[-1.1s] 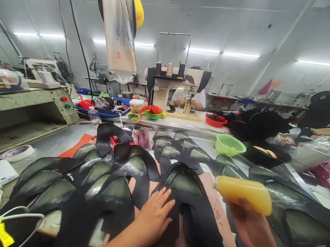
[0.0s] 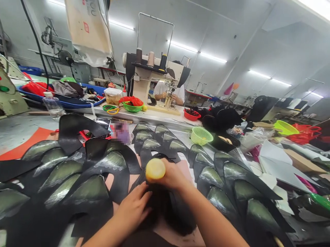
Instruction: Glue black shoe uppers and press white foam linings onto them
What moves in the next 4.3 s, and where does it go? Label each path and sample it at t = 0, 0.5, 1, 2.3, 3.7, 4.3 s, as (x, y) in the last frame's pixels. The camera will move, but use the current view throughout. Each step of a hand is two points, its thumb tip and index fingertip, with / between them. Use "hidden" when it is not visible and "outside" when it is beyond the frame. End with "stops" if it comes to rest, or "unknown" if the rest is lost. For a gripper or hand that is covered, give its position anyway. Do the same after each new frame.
yellow glue squeeze bottle: (155, 171) (168, 173) (178, 174) (199, 178) (163, 170) (179, 165)
black shoe upper: (159, 192) (159, 192) (159, 192) (82, 134) (79, 131) (79, 131)
left hand: (146, 206)/(151, 194) (150, 196)/(149, 196) (151, 186)/(149, 174) (103, 150)/(101, 143) (144, 204)/(151, 195) (146, 186)/(144, 176)
right hand: (157, 173)/(161, 163) (168, 173)/(172, 163) (176, 176)/(180, 164) (191, 179)/(197, 171) (162, 172)/(166, 161) (175, 174)/(177, 162)

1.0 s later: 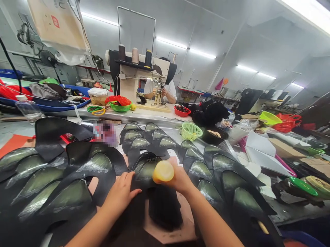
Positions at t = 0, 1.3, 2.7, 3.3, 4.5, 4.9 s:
yellow glue squeeze bottle: (163, 172) (183, 174) (148, 169) (165, 163) (169, 171) (146, 157)
black shoe upper: (147, 173) (56, 139) (51, 136) stops
black shoe upper: hidden (138, 174) (138, 174) (138, 174) (53, 147) (58, 145)
left hand: (137, 187)/(136, 175) (83, 154)/(81, 148) (130, 205)/(138, 195) (132, 187)/(131, 177) (61, 158)/(58, 153) (126, 206)/(133, 198)
right hand: (161, 174)/(165, 161) (175, 176)/(182, 167) (147, 171)/(151, 160) (161, 172)/(163, 159) (163, 176)/(169, 164) (140, 168)/(145, 158)

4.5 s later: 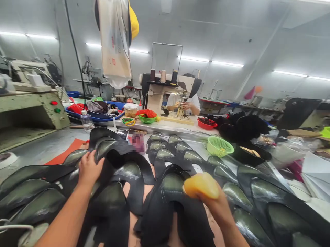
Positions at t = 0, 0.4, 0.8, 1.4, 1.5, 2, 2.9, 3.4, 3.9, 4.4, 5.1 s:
yellow glue squeeze bottle: (201, 187) (175, 167) (164, 174) (184, 175) (189, 176) (186, 172) (235, 193) (214, 190) (204, 186) (170, 174) (181, 162)
black shoe upper: (173, 184) (173, 184) (173, 184) (173, 184) (173, 184) (173, 184) (179, 188) (93, 178) (117, 158) stops
left hand: (108, 158)/(107, 153) (155, 214)/(162, 207) (155, 213)/(162, 206) (162, 196)/(159, 196) (161, 194)/(159, 187) (160, 195)/(159, 185) (163, 194)/(167, 186) (78, 172)/(84, 173) (119, 170)/(119, 163) (158, 212)/(166, 204) (159, 212)/(165, 204)
right hand: (196, 190)/(200, 179) (170, 177)/(174, 168) (164, 179)/(168, 167) (182, 182)/(185, 171) (184, 184)/(186, 172) (182, 178)/(185, 167) (231, 193)/(232, 188) (212, 192)/(214, 186) (197, 190)/(202, 180) (170, 177)/(173, 166) (175, 174)/(178, 164)

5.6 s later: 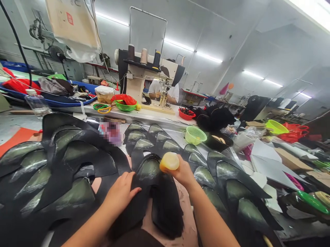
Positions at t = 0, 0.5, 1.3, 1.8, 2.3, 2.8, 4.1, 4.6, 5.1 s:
yellow glue squeeze bottle: (169, 163) (146, 155) (214, 191) (192, 185) (156, 164) (155, 158) (175, 164) (261, 202) outside
black shoe upper: (150, 170) (150, 170) (149, 178) (60, 184) (33, 195) stops
black shoe upper: hidden hidden hidden (151, 173) (151, 173) (151, 173) (151, 173) (154, 171) (161, 170)
left hand: (137, 187)/(136, 178) (137, 188)/(136, 178) (130, 183)/(135, 175) (20, 188)/(27, 189) (99, 196)/(104, 183) (134, 203)/(142, 193) (143, 180)/(140, 172) (144, 181)/(143, 172) (178, 172)/(172, 156)
right hand: (163, 174)/(166, 162) (146, 162)/(151, 151) (212, 193)/(211, 186) (191, 188)/(189, 182) (152, 170)/(159, 161) (152, 165)/(157, 156) (172, 170)/(175, 158) (257, 201)/(251, 194) outside

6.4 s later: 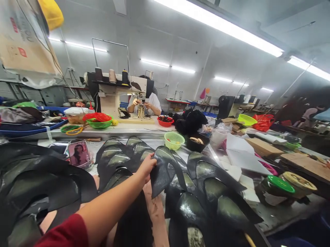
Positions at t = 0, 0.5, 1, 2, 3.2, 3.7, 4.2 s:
yellow glue squeeze bottle: hidden hidden (210, 202) (115, 185) (142, 193) (190, 190) hidden
black shoe upper: (165, 166) (146, 144) (151, 145) stops
black shoe upper: (135, 213) (135, 213) (135, 213) (135, 213) (121, 194) (124, 184) (156, 149)
left hand: (157, 163)/(157, 154) (144, 133)/(143, 134) (119, 140)/(117, 136) (100, 226)/(109, 212) (103, 216)/(108, 194) (114, 189)/(121, 175) (145, 142)/(145, 142)

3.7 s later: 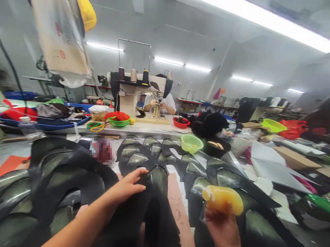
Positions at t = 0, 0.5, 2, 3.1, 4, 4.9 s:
yellow glue squeeze bottle: (223, 200) hidden (147, 175) (208, 185) (160, 178) (130, 194)
black shoe upper: (154, 184) (177, 150) (174, 152) stops
black shoe upper: hidden (145, 191) (145, 191) (140, 191) (138, 162) (138, 162)
left hand: (147, 189)/(150, 174) (167, 142)/(166, 142) (129, 228)/(135, 211) (134, 193)/(136, 181) (134, 230)/(144, 208) outside/(140, 232)

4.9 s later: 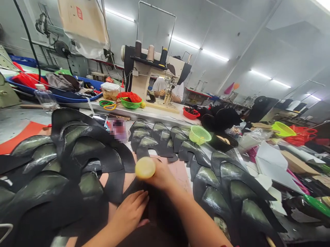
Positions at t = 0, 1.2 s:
yellow glue squeeze bottle: (145, 169) (194, 171)
black shoe upper: (154, 192) (156, 175)
left hand: (146, 219)/(151, 201) (144, 184)/(142, 179)
right hand: (144, 176)/(148, 163) (190, 179)/(192, 169)

